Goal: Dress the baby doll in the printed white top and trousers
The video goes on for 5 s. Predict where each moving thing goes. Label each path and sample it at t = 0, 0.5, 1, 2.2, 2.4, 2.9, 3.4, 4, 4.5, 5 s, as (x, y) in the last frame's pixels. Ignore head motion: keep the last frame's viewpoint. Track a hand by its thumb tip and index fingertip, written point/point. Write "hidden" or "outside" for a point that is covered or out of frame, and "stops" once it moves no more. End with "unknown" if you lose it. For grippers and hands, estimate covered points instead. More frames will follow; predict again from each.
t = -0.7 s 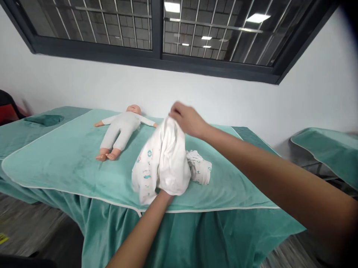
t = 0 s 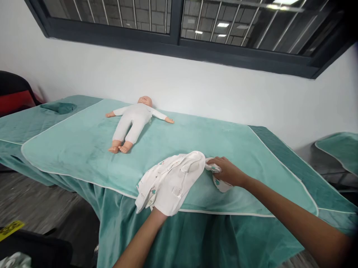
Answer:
printed white baby top: (170, 178) (173, 180) (174, 181) (186, 160) (187, 152) (187, 163) (188, 160) (184, 173) (187, 156) (186, 160)
printed white baby trousers: (220, 177) (254, 182) (257, 189) stops
right hand: (217, 173)/(207, 164) (247, 174)/(239, 169) (226, 173)/(224, 160) (219, 143)/(211, 140) (231, 146)/(220, 141) (228, 149)/(222, 143) (239, 149)/(232, 143) (228, 155)/(227, 157) (222, 143)/(222, 143) (194, 145)/(194, 143)

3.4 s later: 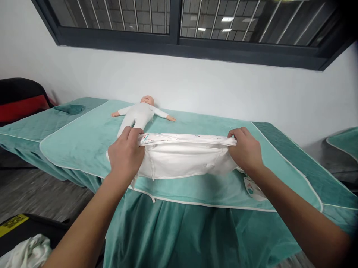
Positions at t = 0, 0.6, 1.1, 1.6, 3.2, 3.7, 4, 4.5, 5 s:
printed white baby top: (186, 155) (183, 166) (187, 151) (187, 155) (184, 146) stops
left hand: (139, 140)/(141, 134) (150, 142)/(142, 138) (158, 131)/(152, 133) (176, 139)/(176, 137) (178, 133)/(175, 133) (176, 132)/(171, 130) (174, 130)/(168, 131) (176, 132)/(171, 129) (178, 131)/(172, 129)
right hand: (235, 144)/(228, 138) (224, 149)/(224, 151) (220, 138)/(221, 139) (194, 141)/(194, 140) (189, 135)/(192, 128) (190, 136)/(192, 128) (188, 136)/(186, 130) (188, 135)/(187, 129) (185, 135)/(183, 131)

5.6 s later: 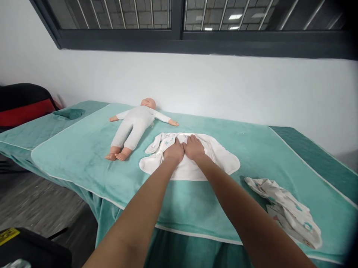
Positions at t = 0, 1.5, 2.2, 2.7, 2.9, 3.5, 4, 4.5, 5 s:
right hand: (184, 143)/(190, 137) (186, 154)/(190, 146) (214, 179)/(210, 178) (219, 170)/(214, 173) (228, 147)/(225, 144) (220, 153)/(221, 155) (244, 140)/(246, 140) (239, 145)/(241, 148) (245, 140)/(245, 143)

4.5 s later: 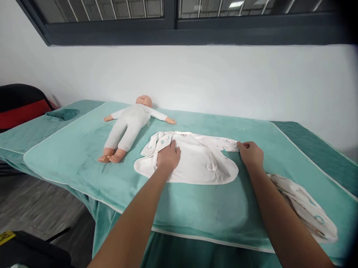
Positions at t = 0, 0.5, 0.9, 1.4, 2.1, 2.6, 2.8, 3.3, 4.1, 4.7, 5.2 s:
left hand: (178, 147)/(175, 141) (178, 147)/(175, 141) (178, 147)/(175, 141) (177, 147)/(175, 141) (177, 147)/(175, 140) (177, 147)/(175, 141) (177, 147)/(175, 141) (175, 146)/(174, 140) (175, 147)/(175, 141) (173, 146)/(172, 137) (164, 155)/(170, 144)
right hand: (239, 143)/(241, 145) (245, 138)/(245, 141) (237, 140)/(239, 144) unknown

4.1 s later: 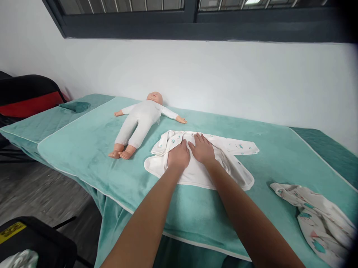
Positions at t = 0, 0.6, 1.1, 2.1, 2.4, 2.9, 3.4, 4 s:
left hand: (186, 146)/(186, 140) (185, 145)/(183, 136) (177, 154)/(184, 143) (166, 155)/(165, 142) (158, 146)/(161, 145) (158, 149)/(156, 147) (150, 154)/(148, 152) (175, 171)/(174, 157)
right hand: (190, 142)/(195, 135) (186, 144)/(183, 138) (182, 139)/(180, 142) (184, 140)/(179, 138) (185, 144)/(179, 140) (182, 139)/(180, 138) (177, 142)/(173, 133) (167, 144)/(165, 136)

